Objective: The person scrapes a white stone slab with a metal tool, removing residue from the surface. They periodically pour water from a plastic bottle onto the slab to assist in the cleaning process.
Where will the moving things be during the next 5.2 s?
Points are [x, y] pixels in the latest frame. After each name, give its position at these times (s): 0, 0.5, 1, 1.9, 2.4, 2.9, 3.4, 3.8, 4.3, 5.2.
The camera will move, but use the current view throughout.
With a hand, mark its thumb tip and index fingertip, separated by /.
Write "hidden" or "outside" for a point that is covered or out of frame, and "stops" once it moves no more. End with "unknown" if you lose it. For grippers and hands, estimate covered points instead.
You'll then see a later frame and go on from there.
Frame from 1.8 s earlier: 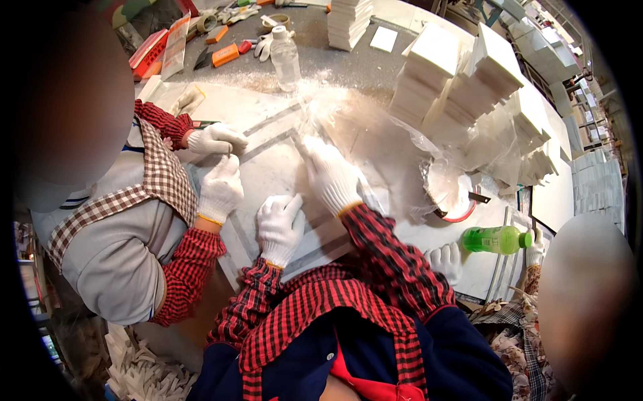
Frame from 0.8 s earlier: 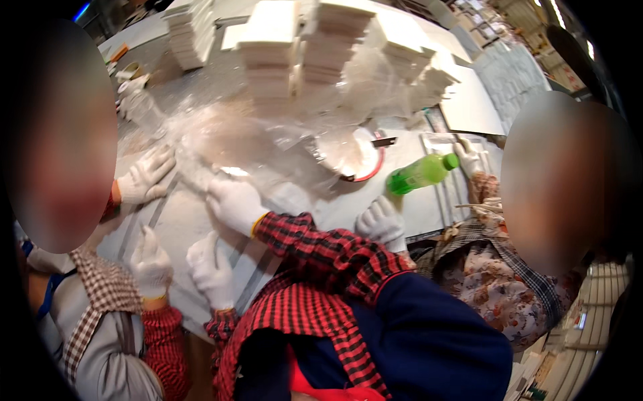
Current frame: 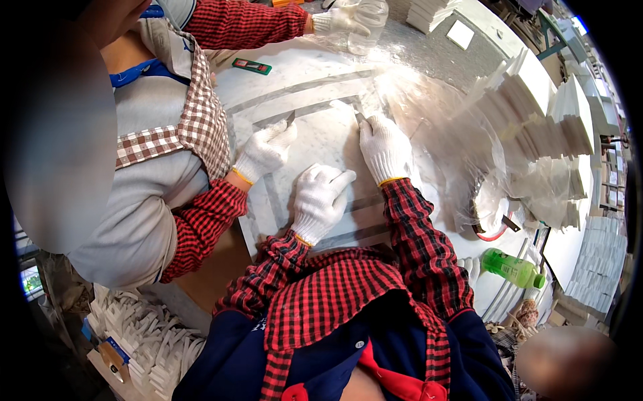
small metal scraper blade: [360, 118] [359, 120] [358, 118] [376, 129] [376, 130] [376, 129] [376, 129] [372, 125] [376, 130] [371, 151]
right hand: [361, 119]/[366, 122] [358, 123]/[365, 128] [359, 123]/[363, 128] [378, 138]/[382, 136] [378, 138]/[381, 136] [378, 137]/[381, 135] [378, 136]/[380, 134] [375, 133]/[377, 133] [381, 137]/[382, 136] [377, 161]/[380, 161]

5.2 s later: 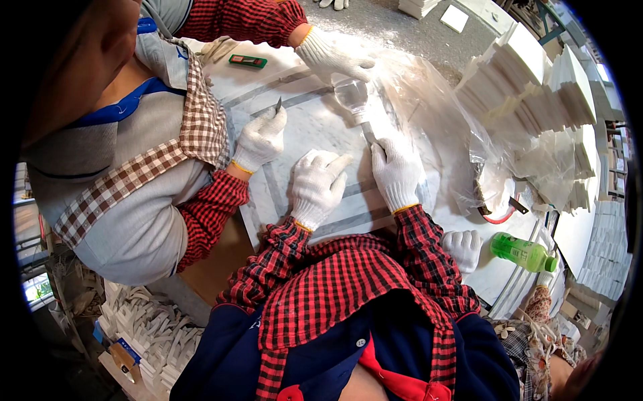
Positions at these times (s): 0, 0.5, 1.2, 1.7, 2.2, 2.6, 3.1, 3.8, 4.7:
small metal scraper blade: [369, 134] [368, 134] [367, 132] [364, 127] [357, 110] [364, 120] [367, 124] [370, 124] [371, 120]
left hand: [343, 174]/[349, 159] [342, 172]/[349, 158] [341, 175]/[350, 161] [341, 176]/[350, 162] [339, 176]/[348, 160] [341, 174]/[351, 160] [344, 172]/[355, 159] [347, 162]/[358, 149] [351, 165]/[359, 151]
right hand: [375, 144]/[379, 144] [372, 146]/[376, 147] [369, 145]/[372, 151] [366, 142]/[368, 146] [360, 127]/[364, 127] [366, 137]/[368, 140] [368, 141]/[370, 144] [370, 135]/[373, 138] [373, 130]/[374, 133]

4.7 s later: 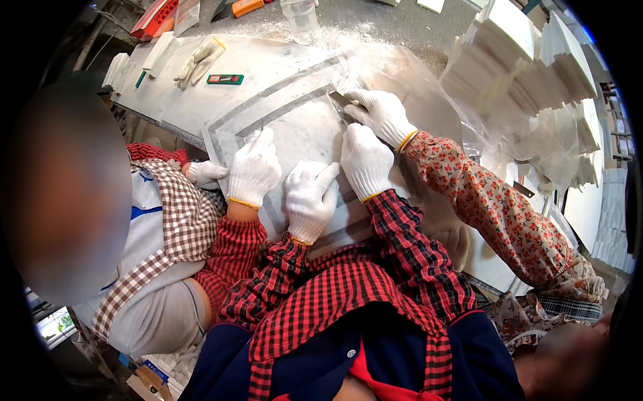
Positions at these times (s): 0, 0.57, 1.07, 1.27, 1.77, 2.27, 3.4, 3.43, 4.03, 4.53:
small metal scraper blade: [345, 122] [344, 125] [350, 148] [350, 153] [350, 154] [354, 152] [341, 110] [340, 110] [340, 106] [340, 102]
right hand: [348, 133]/[350, 136] [347, 140]/[349, 142] [350, 160]/[352, 154] [353, 166]/[355, 159] [355, 167]/[357, 155] [359, 163]/[362, 152] [352, 120]/[349, 112] [351, 119]/[348, 111] [352, 117]/[349, 113] [362, 110]/[357, 111]

